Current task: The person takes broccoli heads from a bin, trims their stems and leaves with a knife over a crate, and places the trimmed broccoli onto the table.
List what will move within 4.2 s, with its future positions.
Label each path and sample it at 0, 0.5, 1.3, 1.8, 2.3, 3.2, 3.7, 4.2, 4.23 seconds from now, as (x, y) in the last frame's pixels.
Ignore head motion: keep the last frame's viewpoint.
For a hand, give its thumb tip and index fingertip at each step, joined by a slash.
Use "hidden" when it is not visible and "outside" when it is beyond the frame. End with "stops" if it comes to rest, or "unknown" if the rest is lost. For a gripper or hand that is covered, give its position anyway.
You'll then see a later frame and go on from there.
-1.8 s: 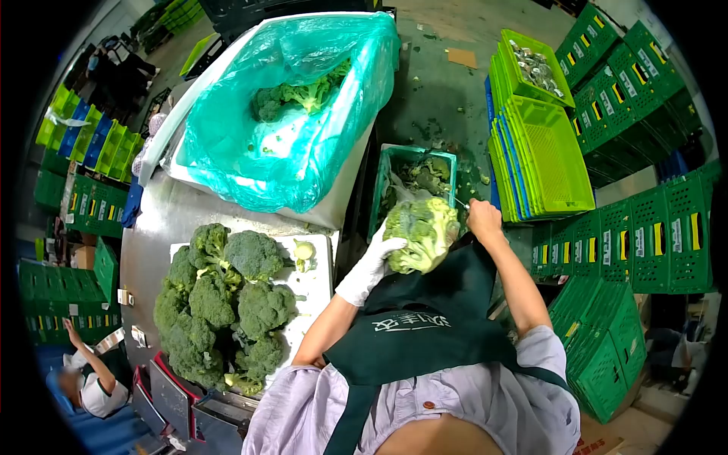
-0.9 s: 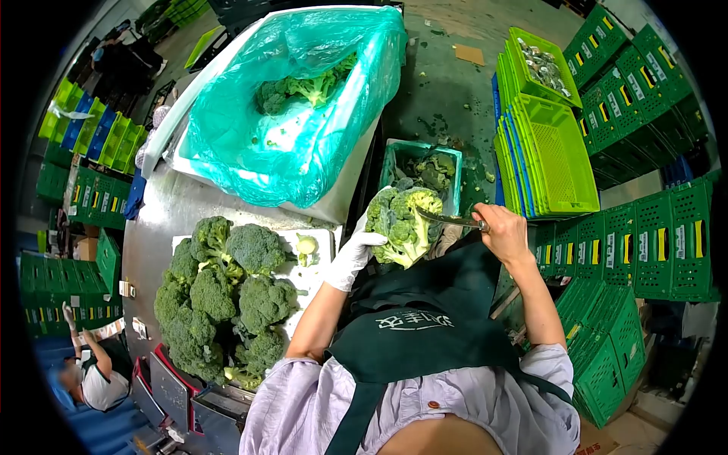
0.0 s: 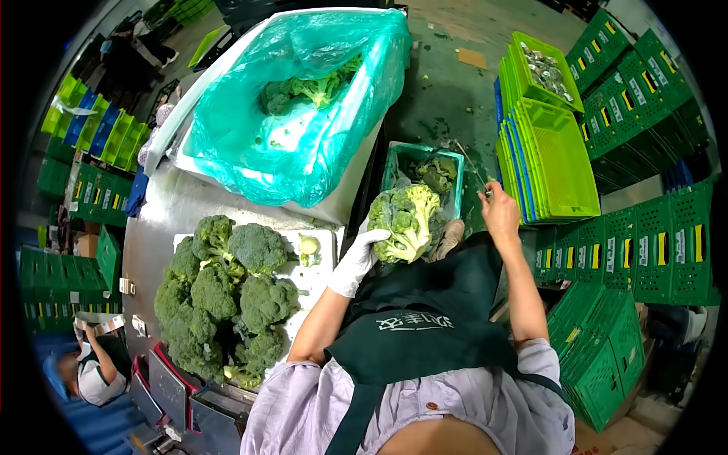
broccoli head: (403, 223) (400, 217) (399, 216) (394, 211) (410, 210) (395, 204) (392, 205) (397, 210) (396, 210)
knife with a curved blade: (478, 179) (475, 227) (476, 210) (457, 204) (458, 218) (461, 229) (455, 221) (473, 201) (471, 200)
left hand: (387, 233)/(392, 201) (395, 230)/(380, 189) (391, 214)/(375, 205) (394, 221)/(369, 196) (387, 218)/(381, 195) (397, 220)/(368, 199) (399, 218)/(367, 198) (401, 228)/(368, 205) (400, 227)/(368, 203)
right hand: (481, 195)/(488, 189) (468, 226)/(472, 220) (485, 213)/(485, 210) (450, 229)/(456, 217) (440, 217)/(440, 218) (457, 237)/(462, 222) (479, 228)/(479, 221) (480, 219)/(485, 215) (477, 220)/(482, 215)

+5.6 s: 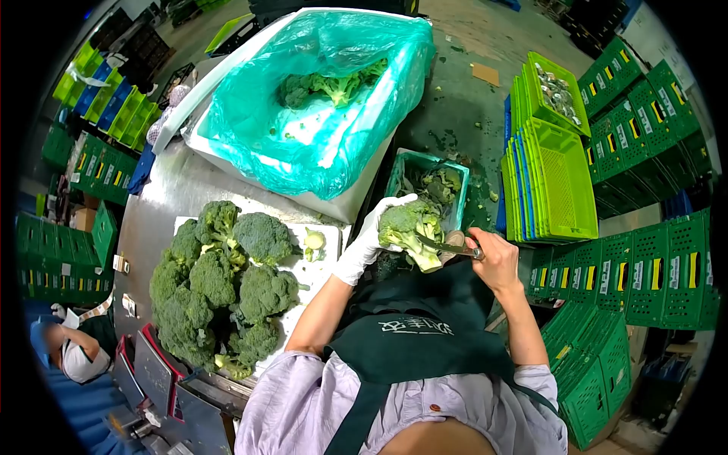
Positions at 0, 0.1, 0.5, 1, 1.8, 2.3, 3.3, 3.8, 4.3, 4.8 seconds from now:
broccoli head: (411, 232) (411, 231) (411, 230) (405, 236) (413, 229) (386, 223) (417, 225) (417, 225) (423, 220) (464, 221)
knife with a curved blade: (450, 248) (450, 248) (448, 251) (459, 245) (460, 234) (468, 211) (468, 187) (452, 183) (466, 195) (458, 234)
left hand: (406, 247)/(404, 203) (407, 247)/(404, 204) (409, 248)/(404, 206) (388, 223)/(406, 210) (403, 235)/(408, 201) (370, 211)/(392, 199) (399, 212)/(423, 214) (409, 216)/(410, 215) (385, 203)/(401, 204) (420, 240)/(411, 185)
right hand: (473, 239)/(475, 233) (472, 239)/(474, 232) (470, 240)/(472, 232) (470, 240)/(475, 233) (481, 237)/(479, 231) (468, 235)/(474, 231) (459, 214)/(465, 209) (439, 211)/(446, 211) (445, 221)/(460, 232) (477, 213)/(453, 198)

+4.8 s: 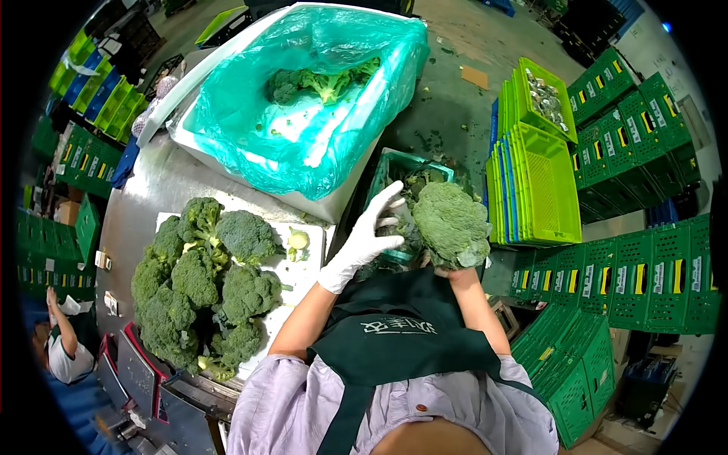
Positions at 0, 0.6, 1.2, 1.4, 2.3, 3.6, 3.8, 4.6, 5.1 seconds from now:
broccoli head: (450, 224) (431, 225) (424, 219) (430, 226) (437, 237) (443, 247) (436, 242) (334, 233) (348, 235)
knife with a curved blade: (445, 238) (433, 281) (429, 275) (430, 278) hidden (446, 193) (437, 197) (425, 210) (409, 252)
left hand: (407, 243)/(400, 187) (420, 255)/(405, 193) (422, 253)/(397, 194) (429, 261)/(402, 205) (430, 268)/(404, 208) (422, 271)/(435, 244) (423, 262)/(421, 222) (343, 258)/(306, 220) (352, 257)/(326, 222)
right hand: (464, 217)/(440, 201) (432, 234)/(422, 247) (427, 238)/(413, 249) (433, 236)/(416, 239) (454, 218)/(435, 207) (438, 214)/(419, 217) (441, 228)/(421, 217) (409, 234)/(408, 234) (419, 254)/(420, 235)

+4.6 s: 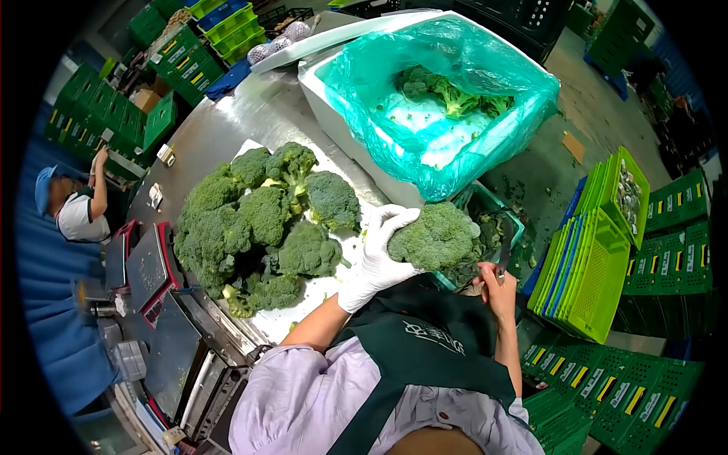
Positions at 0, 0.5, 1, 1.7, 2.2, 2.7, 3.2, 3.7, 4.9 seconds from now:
broccoli head: (433, 237) (439, 245) (441, 242) (449, 252) (378, 245) (237, 170) stops
knife with a curved blade: (504, 253) (480, 282) (470, 276) (518, 285) (509, 267) (502, 260) (504, 262) (508, 255) (528, 267)
left hand: (429, 262)/(416, 214) (433, 264)/(429, 224) (437, 261)/(430, 223) (442, 272)/(439, 235) (366, 272)/(354, 231) (229, 160)/(203, 161) (235, 146)/(217, 139) (408, 111)/(402, 95) (460, 93)/(451, 73)
right hand: (483, 267)/(480, 267) (487, 288)/(496, 272) (494, 280)/(500, 265) (515, 286)/(525, 276) (504, 281)/(513, 276) (500, 277)/(509, 272) (503, 278)/(511, 275) (507, 269)/(515, 268) (525, 280)/(530, 283)

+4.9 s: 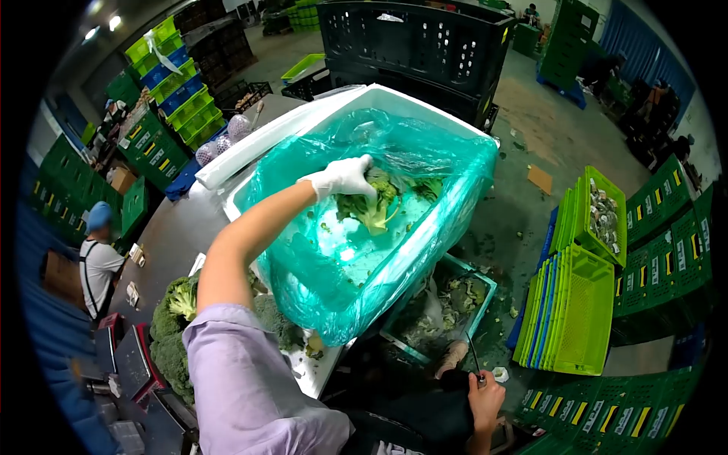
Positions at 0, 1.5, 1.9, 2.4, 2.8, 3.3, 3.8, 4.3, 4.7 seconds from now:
broccoli head: (369, 198) (399, 243) (411, 247) (425, 265) (445, 297) (435, 323) (414, 337) (408, 344) (404, 351)
knife with a curved blade: (475, 359) (433, 301) (445, 294) (450, 325) (437, 345) (465, 379) (485, 357) (457, 374) (457, 388)
left hand: (374, 197)/(367, 170) (409, 241)/(395, 216) (419, 267)/(377, 225) (432, 295)/(391, 249) (448, 323)/(422, 290) (431, 352)/(418, 314) (412, 360)/(395, 328) (405, 369)/(392, 334) (391, 378)/(395, 336)
right hand: (472, 375)/(480, 374) (425, 330)/(437, 330) (428, 312)/(431, 317) (423, 340)/(421, 355) (425, 352)/(426, 358) (470, 402)/(484, 401) (488, 367)/(492, 366) (457, 381)/(466, 379) (452, 396)/(462, 391)

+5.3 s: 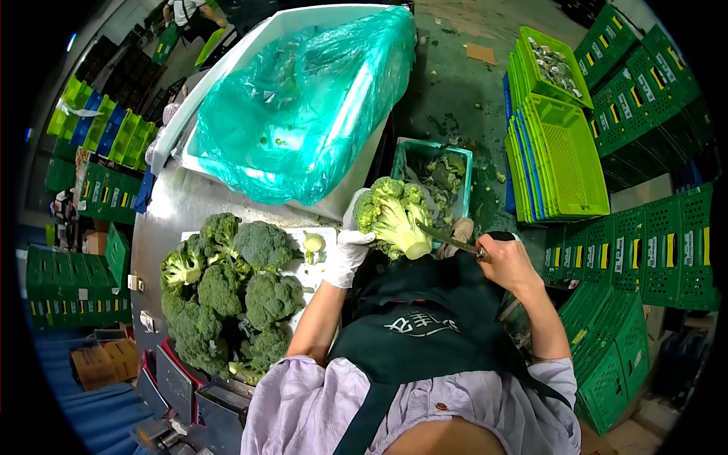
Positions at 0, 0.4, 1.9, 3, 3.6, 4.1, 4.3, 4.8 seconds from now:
broccoli head: (394, 216) (391, 214) (400, 215) (437, 155) (449, 173) (438, 180) (427, 181) (405, 194)
knife with a curved blade: (453, 241) (467, 241) (465, 209) (488, 147) (465, 234) (448, 248) (450, 238) (445, 215)
left hand: (373, 236)/(375, 191) (363, 233)/(368, 194) (383, 199)/(395, 195) (408, 132)/(398, 125) (411, 190)/(407, 168) (425, 193)/(416, 164) (416, 187)/(403, 164) (407, 192)/(410, 186)
right hand: (480, 256)/(485, 248) (478, 249)/(481, 238) (498, 202)/(496, 198) (462, 165)/(471, 171) (475, 190)/(453, 207) (461, 203)/(438, 216) (455, 208)/(431, 222) (474, 230)/(474, 223)

